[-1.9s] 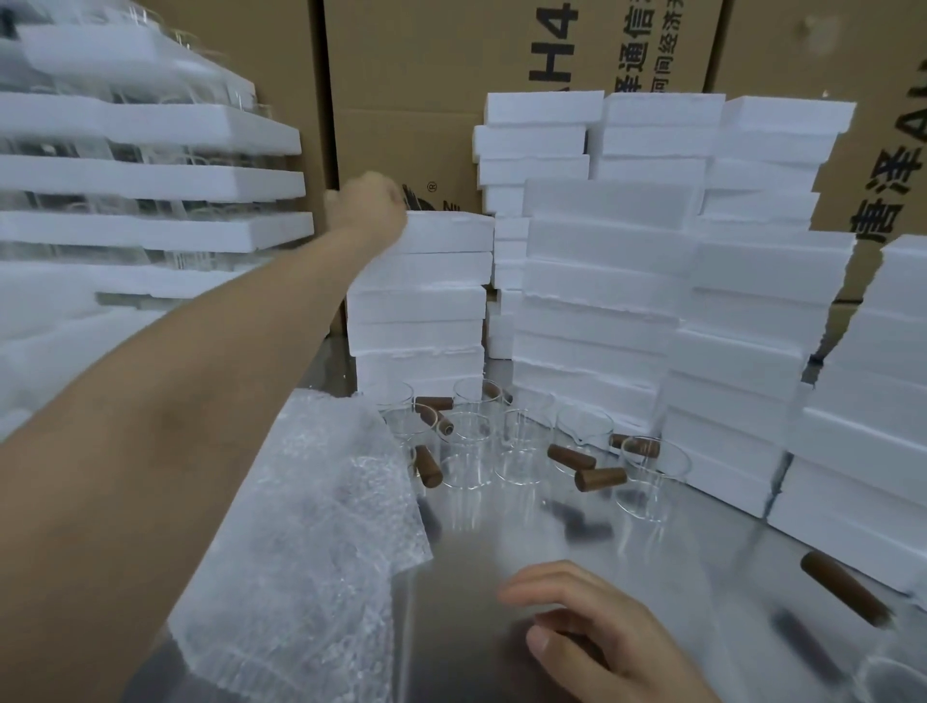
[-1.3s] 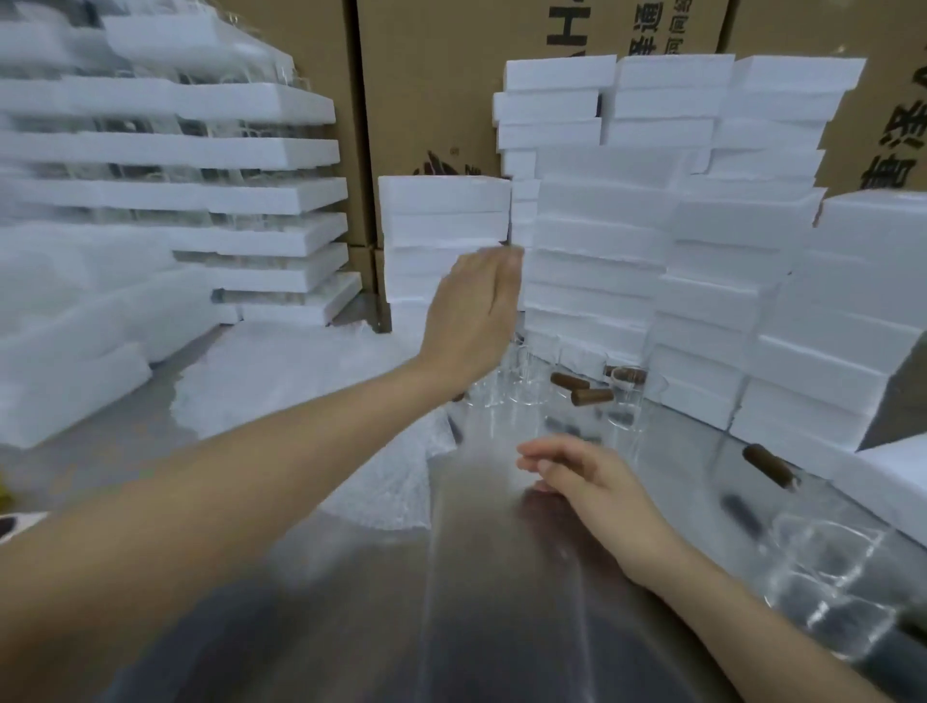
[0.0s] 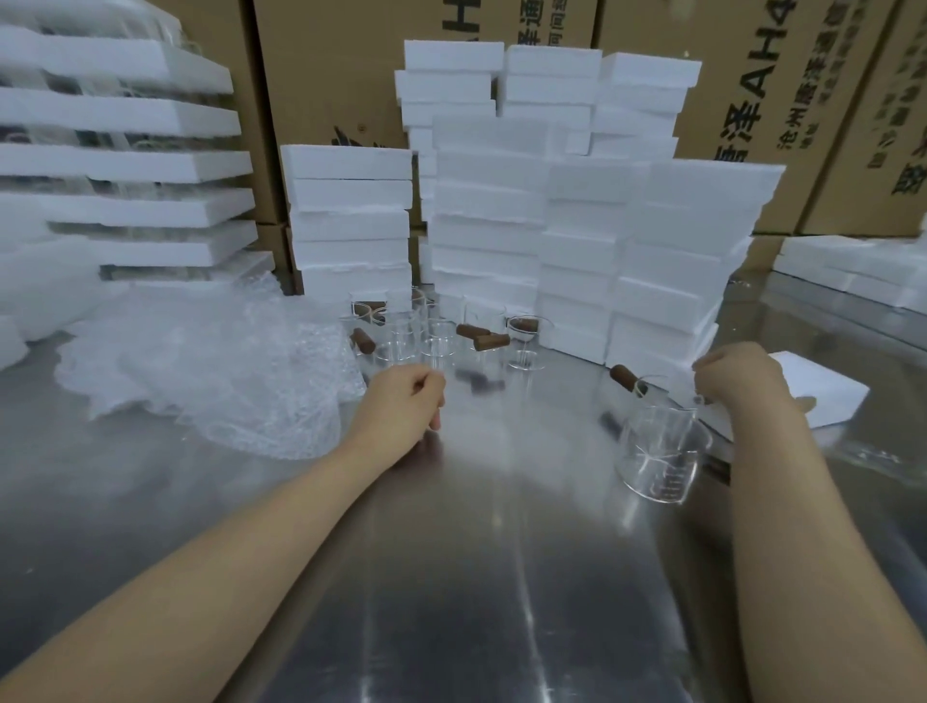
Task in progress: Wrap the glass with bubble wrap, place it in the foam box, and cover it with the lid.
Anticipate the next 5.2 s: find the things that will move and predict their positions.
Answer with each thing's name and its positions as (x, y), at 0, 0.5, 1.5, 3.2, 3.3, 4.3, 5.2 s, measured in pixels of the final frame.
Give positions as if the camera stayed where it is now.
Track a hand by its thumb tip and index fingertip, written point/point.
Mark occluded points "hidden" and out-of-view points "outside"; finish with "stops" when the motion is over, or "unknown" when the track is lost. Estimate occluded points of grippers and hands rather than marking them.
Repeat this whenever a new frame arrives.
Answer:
white foam box base: (801, 391) (663, 202) (444, 391) (429, 390) (428, 395) (401, 417) (380, 397)
white foam box lid: (710, 184) (719, 187) (741, 193) hidden (489, 230) (505, 404) (503, 401)
glass cup with wooden handle: (659, 406) (659, 406) (659, 406) (659, 406) (659, 406) (659, 406) (630, 423)
left hand: (430, 376)/(436, 406) (408, 362)/(425, 383) (415, 382)/(420, 335) (397, 385)/(414, 343) (394, 389)/(413, 342) (361, 388)/(401, 355) (516, 446)/(484, 411)
right hand: (712, 396)/(702, 382) (653, 212)/(656, 159) (621, 180)/(665, 113) unknown

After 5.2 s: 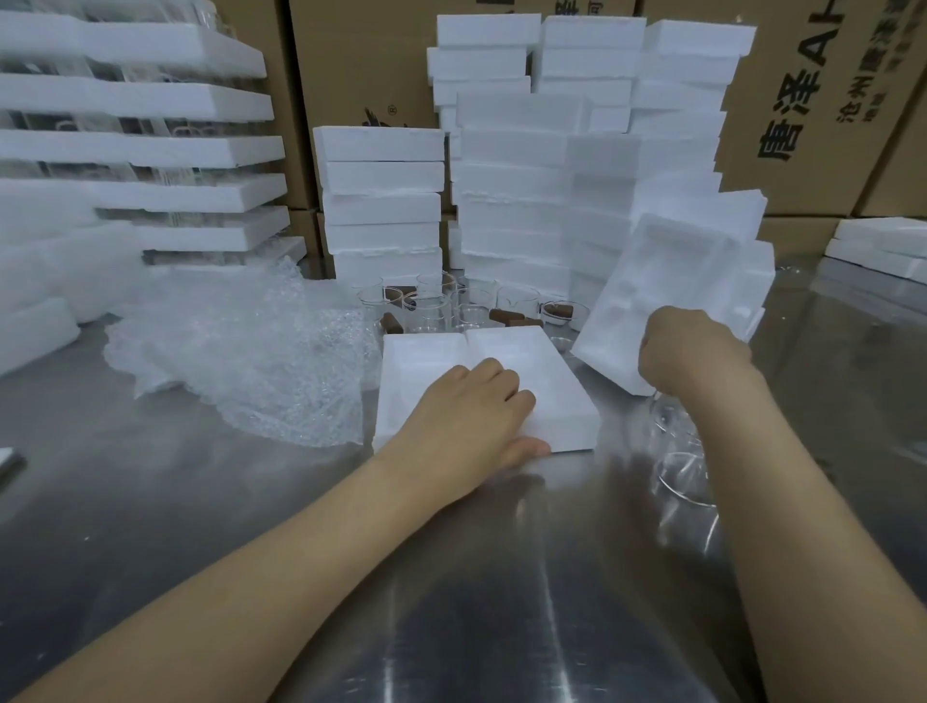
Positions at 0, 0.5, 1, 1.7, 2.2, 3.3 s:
white foam box base: (417, 380) (428, 409) stops
white foam box lid: (543, 386) (529, 413) stops
glass cup with wooden handle: (674, 412) (554, 257) (427, 300) (447, 322) (466, 316) (514, 275)
bubble wrap sheet: (282, 362) (282, 362) (282, 362) (257, 359) (322, 286) (414, 309)
left hand: (555, 433)/(520, 396) (547, 350)/(531, 343) (400, 263)/(441, 291) (354, 281)/(337, 278) (274, 200)/(244, 234) (371, 302)/(384, 313)
right hand: (671, 355)/(656, 353) (610, 256)/(598, 226) (527, 265)/(511, 243) (493, 304)/(493, 303) (510, 293)/(512, 308) (523, 266)/(530, 299)

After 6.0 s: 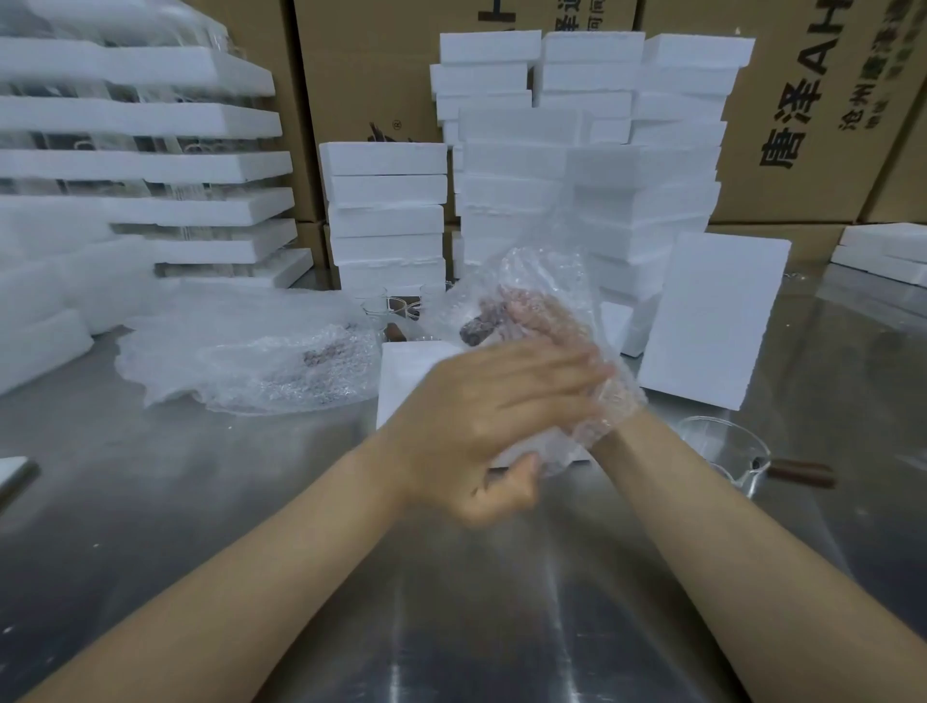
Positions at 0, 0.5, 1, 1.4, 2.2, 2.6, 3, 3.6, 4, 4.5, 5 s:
glass cup with wooden handle: hidden (475, 329) (466, 338) (436, 316) (471, 326) (474, 328) (473, 322) (491, 325) (447, 327) (477, 332) (419, 311)
bubble wrap sheet: (539, 319) (538, 359) (518, 349) (466, 279) (482, 311) (484, 313) (471, 307) (498, 293) (446, 305) (479, 311) (419, 300)
left hand: (541, 426)/(586, 385) (497, 299)/(463, 267) (493, 323)/(468, 303) (427, 279)/(409, 293) (505, 339)/(449, 288) (500, 342)/(465, 299) (513, 338)/(473, 282) (495, 287)/(488, 259) (440, 297)/(452, 299) (464, 327)/(462, 240) (401, 298)/(421, 288)

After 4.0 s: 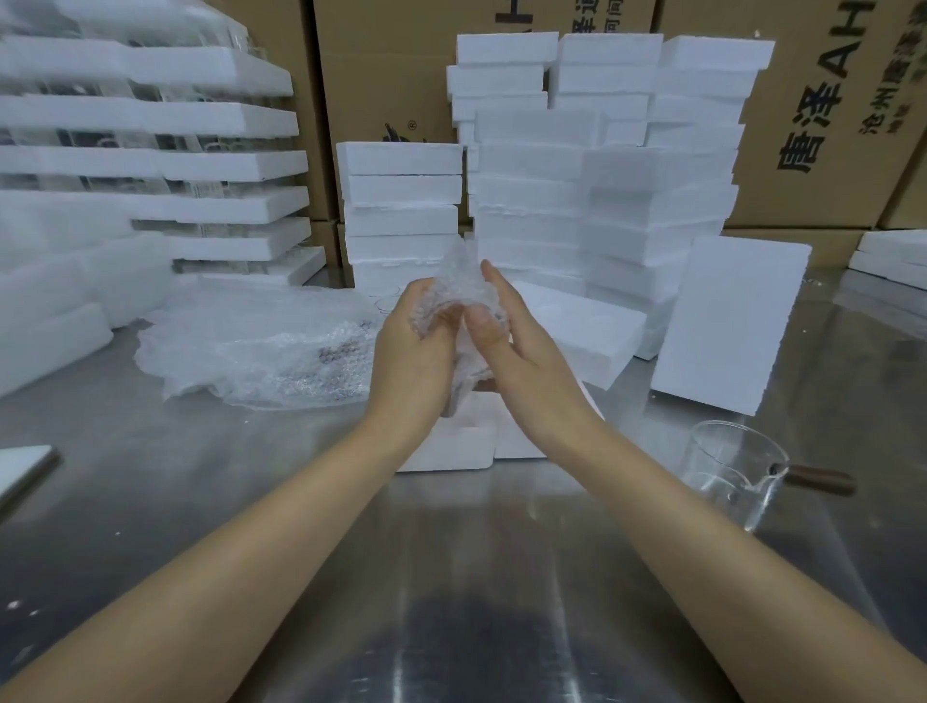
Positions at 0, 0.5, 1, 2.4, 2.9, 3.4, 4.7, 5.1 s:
glass cup with wooden handle: (463, 326) (493, 331) (437, 309) (505, 329) (478, 333) (487, 335) (494, 330) (486, 334)
bubble wrap sheet: (463, 304) (496, 311) (437, 299) (507, 323) (483, 325) stops
left hand: (457, 296)/(468, 299) (480, 326)/(481, 240) (418, 297)/(438, 287) (510, 327)/(516, 310) (451, 340)/(466, 362) (470, 320)/(462, 327) (483, 312)/(490, 290) (470, 316)/(474, 309)
right hand: (460, 307)/(476, 257) (516, 330)/(513, 275) (425, 360)/(458, 261) (514, 324)/(579, 246) (477, 329)/(473, 321) (489, 321)/(484, 312) (511, 322)/(481, 320) (507, 319)/(483, 312)

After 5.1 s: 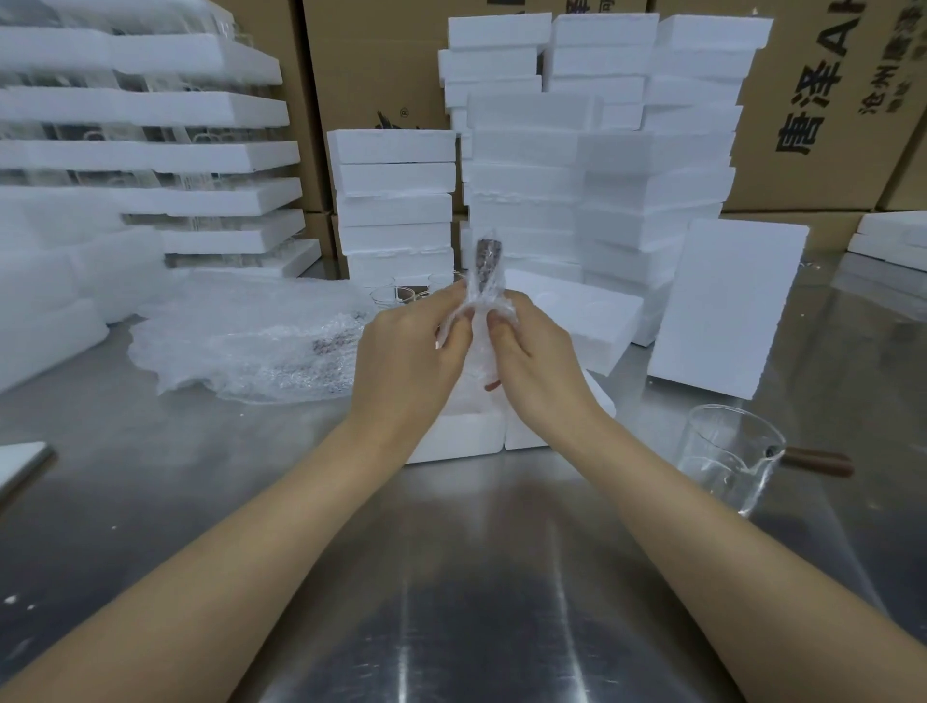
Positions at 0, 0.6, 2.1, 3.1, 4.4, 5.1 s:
white foam box base: (466, 425) (466, 425) (466, 425) (466, 425) (417, 404) (418, 422)
white foam box lid: (530, 423) (530, 423) (530, 423) (530, 423) (514, 439) (508, 440)
glass cup with wooden handle: (481, 322) (492, 320) (443, 313) (415, 340) (452, 364) (461, 357)
bubble wrap sheet: (482, 312) (493, 309) (446, 306) (421, 329) (452, 359) (460, 352)
left hand: (465, 304)/(468, 297) (476, 317)/(480, 297) (453, 313)/(449, 294) (435, 297)/(424, 307) (430, 372)/(430, 383) (466, 348)/(430, 378)
right hand: (502, 306)/(478, 300) (498, 315)/(496, 330) (449, 329)/(469, 303) (464, 379)/(446, 380) (468, 384)/(482, 376) (465, 385)/(479, 372)

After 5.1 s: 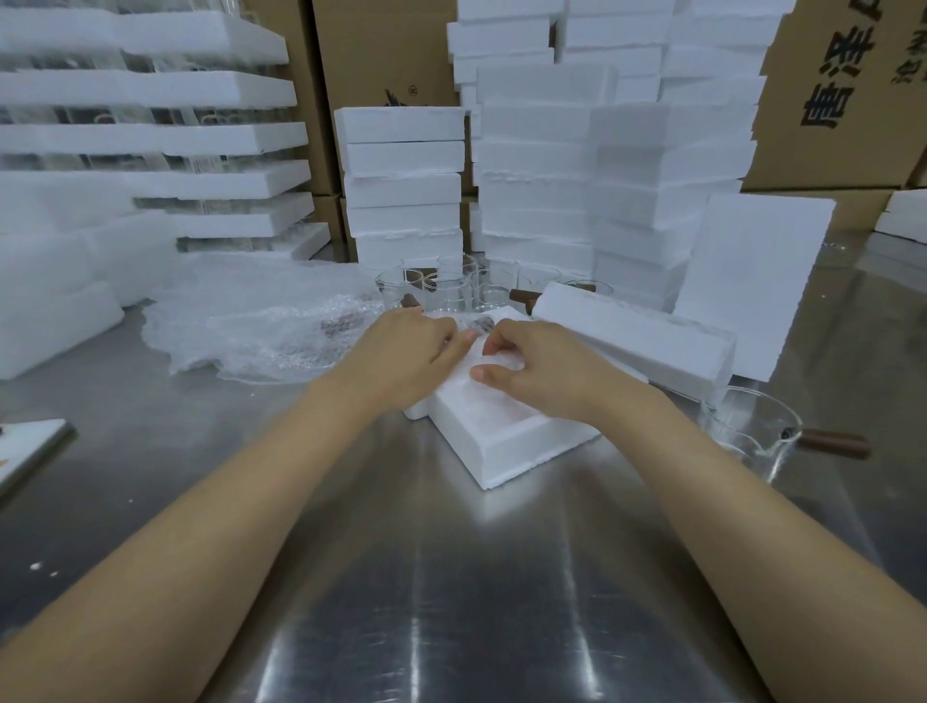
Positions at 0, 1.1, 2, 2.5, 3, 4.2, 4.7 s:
white foam box base: (423, 399) (417, 378) (473, 367) (464, 381) (462, 387) (452, 396) (448, 396)
white foam box lid: (514, 417) (500, 410) (575, 207) (544, 232) (458, 303) (449, 337) (442, 334)
glass cup with wooden handle: (463, 328) (442, 327) (432, 345) (432, 345) (432, 345) hidden hidden
bubble wrap sheet: (463, 325) (445, 326) (433, 345) (433, 345) (433, 345) hidden hidden
left hand: (472, 326)/(436, 357) (455, 354)/(425, 327) (466, 377)/(418, 303) (436, 352)/(405, 270) (401, 275)/(387, 254) (396, 297)/(407, 309) (392, 300)/(407, 305)
right hand: (471, 364)/(486, 351) (472, 463)/(478, 445) (651, 184)/(640, 183) (618, 205)/(620, 206) (536, 261)/(560, 274) (513, 308)/(524, 309) (516, 311)/(532, 313)

